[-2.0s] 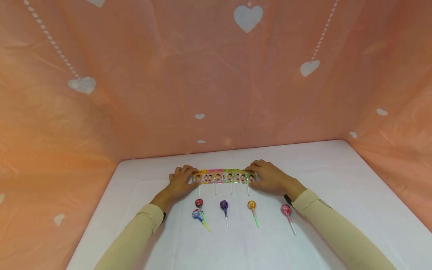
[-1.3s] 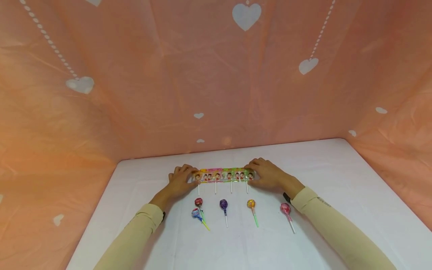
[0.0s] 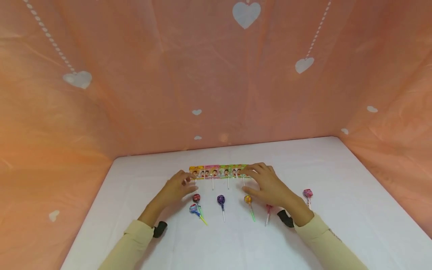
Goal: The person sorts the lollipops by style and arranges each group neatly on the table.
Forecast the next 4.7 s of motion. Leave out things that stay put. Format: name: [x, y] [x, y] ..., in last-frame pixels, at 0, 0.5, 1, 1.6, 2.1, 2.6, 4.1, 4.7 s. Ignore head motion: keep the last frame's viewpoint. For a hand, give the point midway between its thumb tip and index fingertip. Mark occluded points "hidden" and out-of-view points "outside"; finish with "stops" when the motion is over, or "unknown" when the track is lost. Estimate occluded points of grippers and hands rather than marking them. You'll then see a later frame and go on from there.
red lollipop with green stick: [197, 202] [207, 217] [208, 217] [199, 207] [193, 208] [190, 206] [192, 202] [193, 202]
blue lollipop with yellow stick: [197, 212] [205, 227] [204, 226] [203, 224] [195, 227] [191, 228] stops
left hand: [194, 183] [205, 216] [206, 215] [196, 205] [192, 206] [187, 203] [189, 197] [191, 198]
right hand: [237, 182] [217, 201] stops

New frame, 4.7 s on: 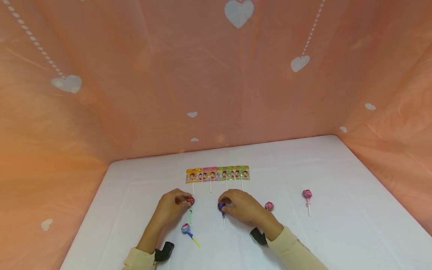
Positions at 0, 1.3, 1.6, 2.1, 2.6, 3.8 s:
purple lollipop with white stick: [222, 210] [213, 201] [211, 201] [204, 203] [202, 204] [201, 204]
right hand: [218, 206] [209, 196] [207, 197] [201, 198] [197, 198] [197, 199]

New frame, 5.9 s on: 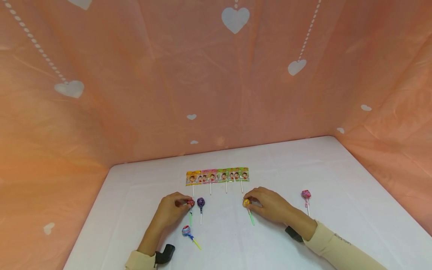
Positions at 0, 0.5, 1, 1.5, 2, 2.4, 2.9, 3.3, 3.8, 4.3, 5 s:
orange lollipop with green stick: [248, 207] [247, 208] [244, 208] [241, 208] [233, 206] [232, 202] [224, 206] [220, 206] [214, 202] stops
right hand: [243, 204] [243, 205] [240, 205] [236, 205] [229, 203] [228, 198] [221, 202] [217, 202] [210, 198] stops

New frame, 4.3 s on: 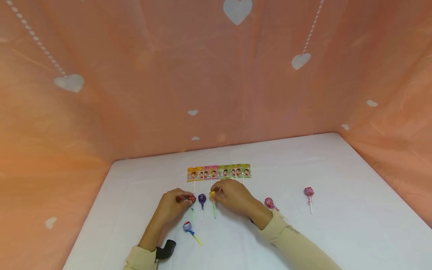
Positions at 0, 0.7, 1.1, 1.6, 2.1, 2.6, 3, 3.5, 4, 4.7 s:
blue lollipop with yellow stick: [190, 231] [190, 231] [190, 231] [190, 231] [190, 231] [190, 231] [190, 231] [192, 235] [193, 237] [198, 236]
right hand: [208, 195] [209, 197] [209, 198] [208, 198] [209, 196] [199, 203] [184, 224] [187, 231] [188, 233] [192, 232]

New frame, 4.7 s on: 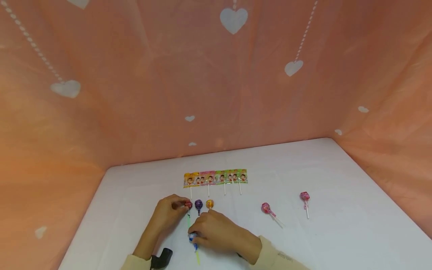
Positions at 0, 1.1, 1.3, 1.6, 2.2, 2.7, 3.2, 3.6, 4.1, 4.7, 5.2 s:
blue lollipop with yellow stick: [194, 242] [200, 233] [203, 231] [208, 221] [216, 207] [221, 204] stops
right hand: [188, 238] [193, 230] [195, 226] [201, 217] [211, 202] [216, 199] [218, 198] [218, 201] [216, 201] [216, 202] [227, 198]

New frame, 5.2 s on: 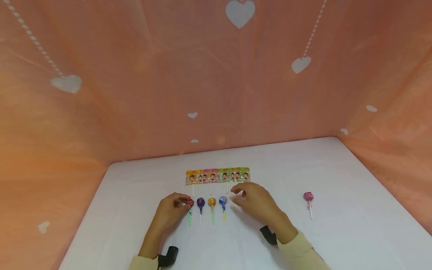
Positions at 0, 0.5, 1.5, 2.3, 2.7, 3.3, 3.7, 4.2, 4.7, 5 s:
pink lollipop with white stick: [272, 210] [272, 210] [270, 209] [271, 208] [273, 209] [275, 207] [278, 207] [279, 206] [276, 194] [275, 194]
right hand: [230, 197] [260, 201] [266, 207] [266, 206] [269, 207] [271, 203] [276, 204] [272, 204] [271, 191] [270, 189]

